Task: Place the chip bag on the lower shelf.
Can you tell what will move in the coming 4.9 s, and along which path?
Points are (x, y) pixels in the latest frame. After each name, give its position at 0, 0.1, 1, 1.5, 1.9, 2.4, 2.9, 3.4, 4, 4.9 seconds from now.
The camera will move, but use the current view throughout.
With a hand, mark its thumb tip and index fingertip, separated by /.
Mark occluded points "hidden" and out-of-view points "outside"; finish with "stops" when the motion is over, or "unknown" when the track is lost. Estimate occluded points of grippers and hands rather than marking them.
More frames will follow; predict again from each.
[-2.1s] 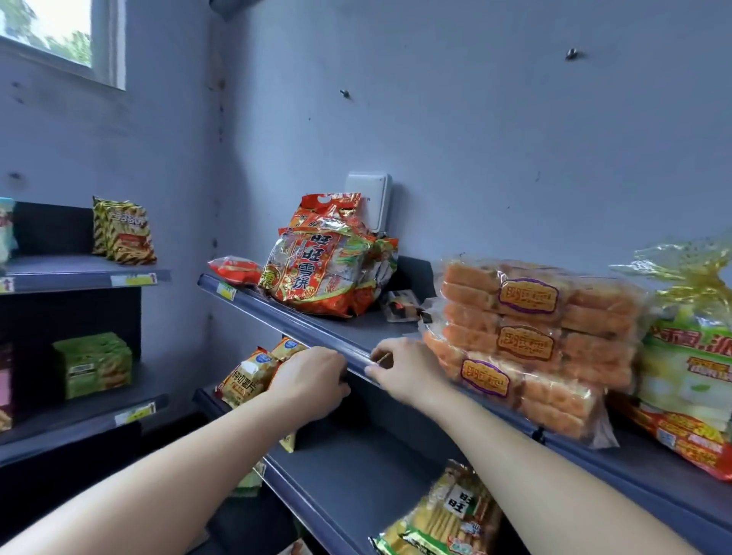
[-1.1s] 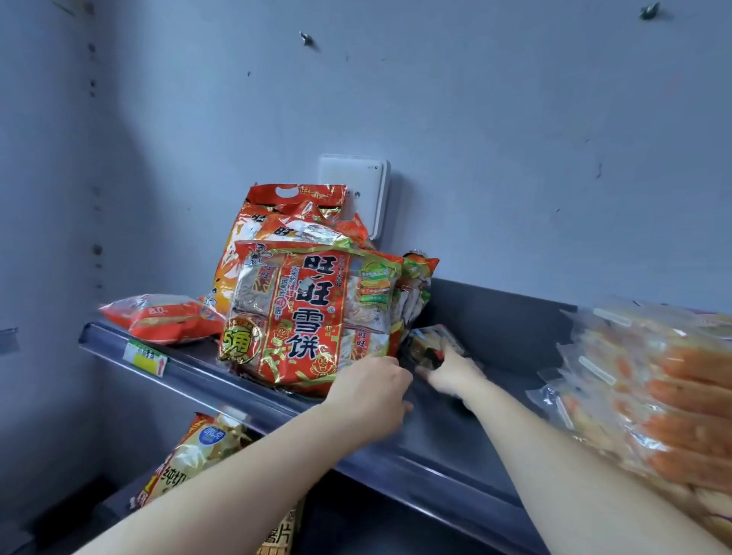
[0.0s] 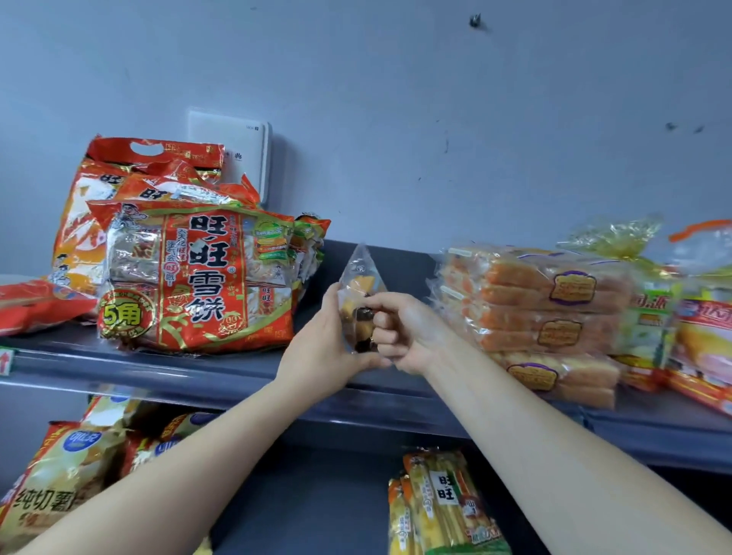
clear-wrapped toast packet: (360, 298) (377, 296) outside outside outside outside outside stops
left hand: (392, 358)/(347, 281) (395, 348)/(365, 284) outside outside outside outside outside outside outside outside
right hand: (362, 307)/(377, 310) (378, 303)/(395, 314) outside outside outside outside outside outside outside outside

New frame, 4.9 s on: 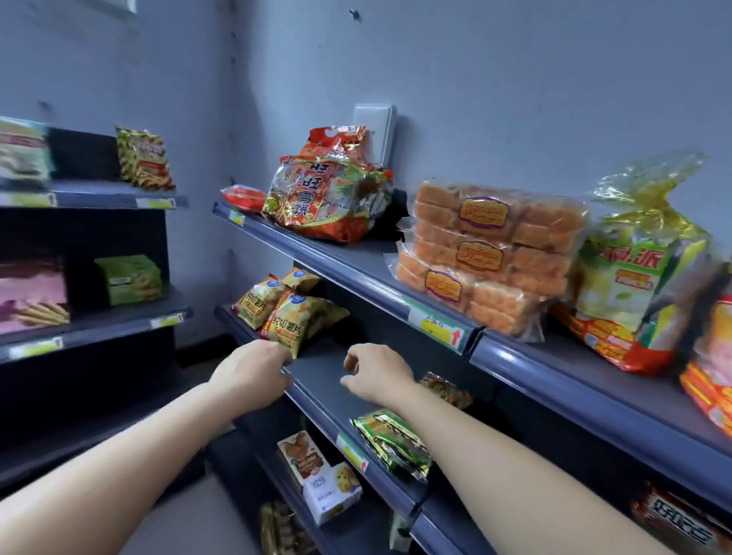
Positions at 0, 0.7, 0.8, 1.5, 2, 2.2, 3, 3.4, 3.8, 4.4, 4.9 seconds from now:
pink red bean bun packet: (244, 197) (244, 197) (244, 197) (223, 173) (226, 177) (245, 195) (451, 388) outside outside outside outside
left hand: (292, 371)/(289, 362) (204, 242)/(206, 238) (206, 234)/(208, 229) (221, 180)/(223, 190) (223, 179)/(237, 176) (228, 196)/(252, 193) (413, 422)/(442, 410) outside outside outside outside
right hand: (342, 374)/(345, 366) (229, 234)/(238, 231) (224, 219)/(237, 213) (243, 182)/(240, 179) (236, 187)/(246, 181) (253, 192)/(275, 183) (468, 402)/(474, 395) outside outside outside outside

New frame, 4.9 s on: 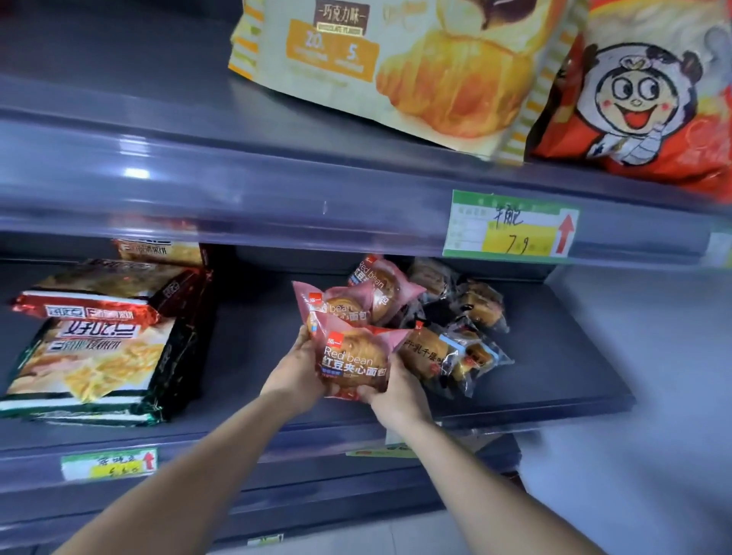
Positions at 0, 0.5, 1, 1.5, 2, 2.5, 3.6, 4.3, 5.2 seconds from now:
clear-wrapped toast packet: (427, 351) (427, 351) (427, 351) (431, 349) (423, 367) (436, 375) (452, 381) (433, 385) (430, 381)
clear-wrapped toast packet: (474, 356) (474, 356) (474, 356) (473, 357) (454, 348) (450, 344) (453, 340) (439, 348) (444, 341)
clear-wrapped toast packet: (480, 306) (480, 306) (480, 306) (480, 306) (480, 306) (480, 306) (447, 301) (420, 321) (440, 316)
left hand: (340, 389)/(324, 328) (326, 398)/(307, 382) (321, 447)/(312, 406) (426, 393)/(438, 362) (425, 366)/(433, 322) (441, 374)/(464, 305) (463, 388)/(451, 325) (434, 399)/(435, 312) (431, 390)/(436, 296)
right hand: (360, 385)/(383, 350) (366, 390)/(387, 377) (378, 448)/(395, 416) (468, 394)/(471, 390) (468, 352)/(481, 337) (481, 336)/(479, 336) (468, 295)/(479, 288) (412, 304)/(414, 303) (452, 280)/(443, 271)

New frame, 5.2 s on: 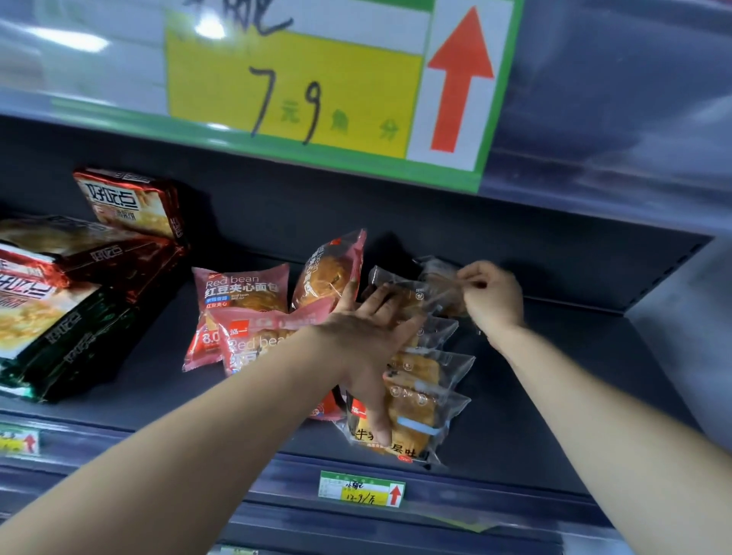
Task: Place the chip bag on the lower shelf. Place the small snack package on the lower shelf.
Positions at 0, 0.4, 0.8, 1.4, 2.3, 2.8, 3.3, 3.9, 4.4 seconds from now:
clear-wrapped toast packet: (406, 421) (402, 419) (404, 420) (412, 370) (409, 370) (394, 370) stops
pink red bean bun packet: (272, 343) (272, 343) (272, 343) (272, 343) (272, 343) (268, 379) (210, 369) (201, 369) (200, 368)
pink red bean bun packet: (332, 275) (332, 275) (332, 275) (332, 275) (332, 275) (332, 275) (298, 274) (242, 252) (286, 276)
clear-wrapped toast packet: (426, 370) (424, 369) (425, 372) (432, 326) (423, 326) (403, 322) (376, 314) stops
clear-wrapped toast packet: (428, 333) (424, 334) (428, 335) (436, 296) (423, 295) (394, 292) (361, 285) (361, 285) hidden
clear-wrapped toast packet: (407, 294) (404, 296) (407, 297) (419, 267) (421, 266) (403, 265) (401, 264) (398, 264) hidden
clear-wrapped toast packet: (446, 286) (452, 274) (432, 266) (414, 244) stops
left hand: (388, 436)/(428, 305) (386, 438)/(426, 308) (390, 439)/(427, 310) (403, 376)/(434, 277) (404, 374)/(387, 267) (321, 375)/(296, 262) (268, 353)/(259, 287) (257, 348)/(235, 299) (244, 358)/(244, 301)
right hand: (467, 290)/(455, 276) (476, 287)/(477, 259) (460, 247)/(469, 258) (446, 240)/(448, 245) (427, 382)/(452, 274) (390, 296)/(404, 245) (362, 254)/(357, 259) (295, 276)/(264, 241) (290, 236)/(304, 238)

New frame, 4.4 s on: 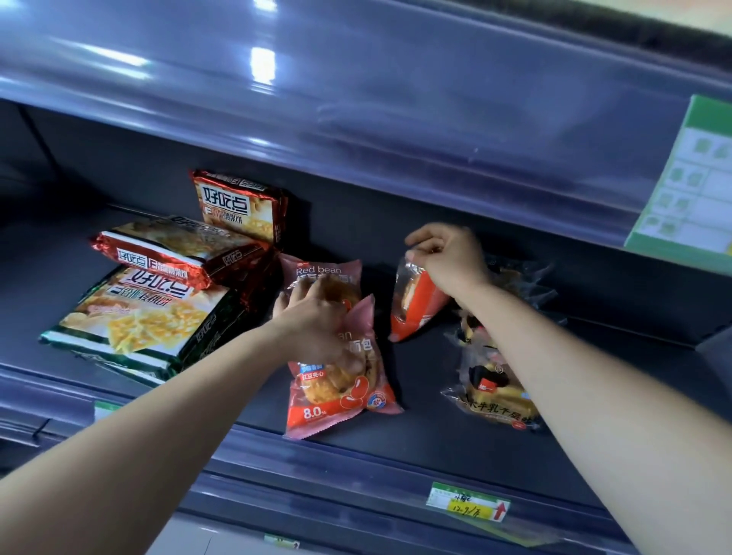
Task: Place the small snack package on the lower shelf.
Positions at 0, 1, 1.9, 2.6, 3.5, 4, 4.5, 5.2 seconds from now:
pink red bean bun packet: (337, 378) (393, 329) (404, 294) (421, 292) (425, 272) (436, 284) stops
pink red bean bun packet: (323, 279) (323, 279) (322, 298) (370, 313) (410, 331) (405, 332) (415, 334) (419, 338)
pink red bean bun packet: (416, 296) (407, 256) (420, 242) (420, 238) (429, 247) stops
clear-wrapped toast packet: (476, 332) (476, 332) (476, 332) (476, 332) hidden hidden (511, 346) (520, 346)
left hand: (362, 369)/(349, 311) (384, 347)/(385, 280) (356, 296)/(300, 251) (374, 348)/(357, 277) (413, 366)/(411, 274) (418, 369)/(361, 278) (422, 376)/(418, 317) (455, 379)/(423, 309)
right hand: (400, 253)/(407, 255) (438, 266)/(433, 266) (427, 297)/(428, 276) (438, 289)/(442, 261) (436, 313)/(443, 264) (461, 353)/(480, 256) (520, 410)/(511, 304) (522, 403)/(559, 306)

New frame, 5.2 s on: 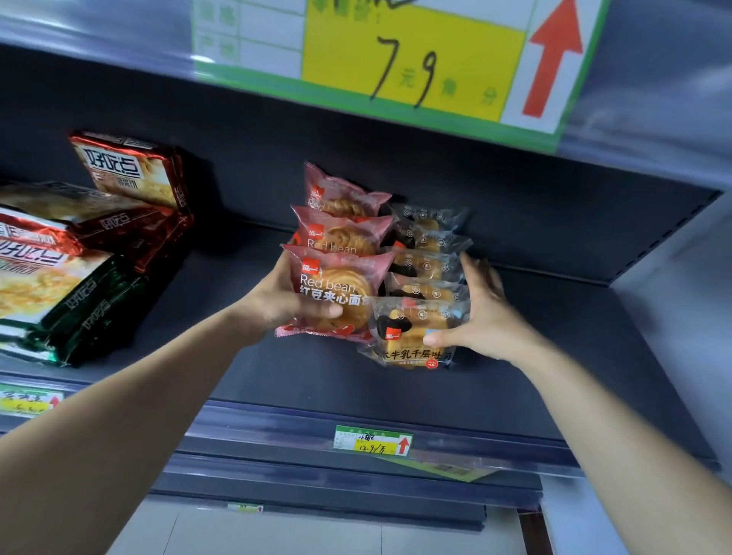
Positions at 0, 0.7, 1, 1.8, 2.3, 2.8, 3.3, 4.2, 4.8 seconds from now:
clear-wrapped toast packet: (412, 334) (416, 334) (412, 337) (440, 342) (440, 342) (440, 342) (440, 342) (440, 342) hidden
clear-wrapped toast packet: (426, 291) (422, 290) (417, 295) (436, 302) (436, 302) hidden hidden hidden hidden
red biscuit pack: (66, 215) (66, 215) (66, 215) (66, 215) (63, 216) (100, 223) (147, 180) (157, 162) (164, 209)
red biscuit pack: (154, 243) (154, 243) (154, 243) (154, 243) (154, 243) (154, 243) (154, 243) (81, 193) (48, 223)
left hand: (346, 324)/(328, 262) (343, 304)/(310, 241) (337, 325)/(307, 279) (132, 365)/(124, 291) (0, 255)/(10, 215) outside (54, 202)/(54, 192) (18, 216)/(11, 185) (6, 224)/outside
right hand: (422, 344)/(461, 249) (420, 337)/(434, 247) (423, 339)/(435, 261) (250, 348)/(279, 288) (101, 271)/(137, 228) (77, 206)/(127, 220) (140, 207)/(168, 164) (127, 179)/(136, 178) (147, 224)/(157, 222)

